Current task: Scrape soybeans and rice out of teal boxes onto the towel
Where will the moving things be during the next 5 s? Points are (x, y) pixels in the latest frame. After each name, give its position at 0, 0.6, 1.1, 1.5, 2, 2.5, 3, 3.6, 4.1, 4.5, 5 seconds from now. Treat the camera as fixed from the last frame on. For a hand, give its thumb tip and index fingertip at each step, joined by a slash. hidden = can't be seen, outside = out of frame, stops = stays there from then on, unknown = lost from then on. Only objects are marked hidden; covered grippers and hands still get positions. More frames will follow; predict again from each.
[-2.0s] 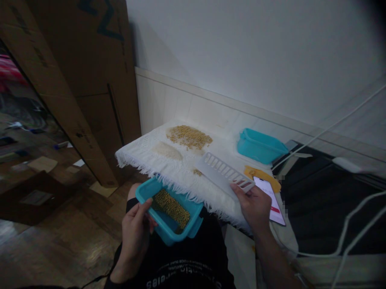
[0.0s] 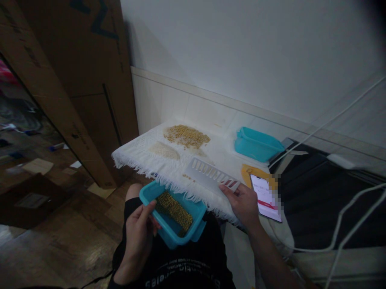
white slotted plastic scraper: (212, 178) (214, 182) (214, 176) (221, 172) (230, 178) (228, 181) (225, 178) (221, 181) (223, 176) (218, 173) (218, 173)
right hand: (221, 184)/(221, 187) (223, 188)/(223, 190) (221, 186)/(221, 187) (230, 182)/(230, 181) (238, 185)/(241, 187) (237, 188)/(238, 187) (234, 186)/(234, 186) (231, 188)/(230, 189) (233, 184)/(233, 184) (227, 179)/(228, 181) (227, 180)/(227, 182)

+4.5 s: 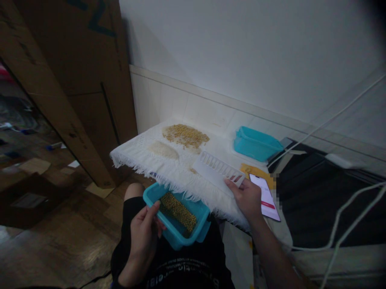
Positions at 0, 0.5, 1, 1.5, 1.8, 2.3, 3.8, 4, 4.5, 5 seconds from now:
white slotted plastic scraper: (217, 173) (218, 172) (215, 175) (215, 176) (213, 179) (210, 182) (214, 173) (215, 174) (224, 171) (223, 170)
right hand: (226, 179)/(227, 181) (226, 179)/(226, 181) (225, 181)/(225, 183) (224, 184)/(224, 184) (223, 186)/(223, 186) (223, 188)/(222, 186) (224, 180)/(223, 181) (223, 182)/(223, 182) (231, 178)/(232, 179) (230, 177)/(231, 177)

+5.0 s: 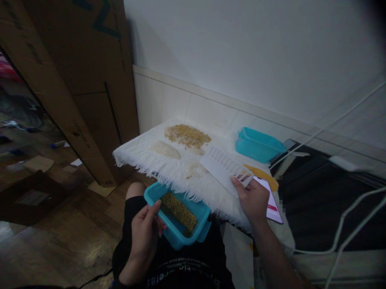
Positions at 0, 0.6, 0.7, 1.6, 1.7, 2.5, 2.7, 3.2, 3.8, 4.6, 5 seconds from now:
white slotted plastic scraper: (226, 170) (224, 168) (223, 169) (216, 182) (215, 182) (205, 191) (228, 176) (224, 166) (209, 160) (217, 165) (216, 167)
right hand: (232, 177)/(233, 178) (230, 175)/(230, 176) (229, 177)/(230, 178) (225, 190)/(225, 190) (225, 190)/(225, 190) (217, 199)/(216, 199) (234, 189)/(234, 188) (228, 177)/(228, 183) (213, 170)/(213, 174) (225, 172)/(225, 173) (225, 173)/(225, 174)

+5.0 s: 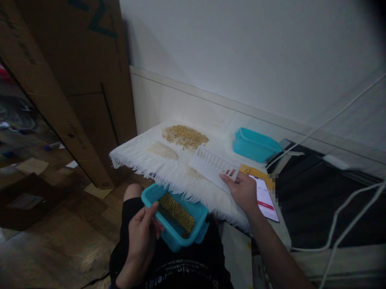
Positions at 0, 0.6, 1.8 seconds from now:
white slotted plastic scraper: (213, 167) (214, 169) (211, 176)
right hand: (222, 174)/(222, 174) (223, 176)/(223, 177) (221, 181)/(221, 180)

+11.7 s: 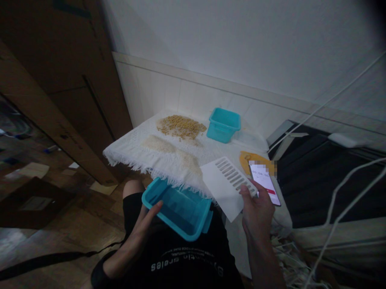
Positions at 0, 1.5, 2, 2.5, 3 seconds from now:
white slotted plastic scraper: (228, 185) (225, 194) (231, 179) (219, 177) (212, 194)
right hand: (242, 184)/(248, 181) (237, 194)/(246, 194) (242, 180)/(253, 174) (230, 185)/(232, 176) (226, 207)/(224, 198)

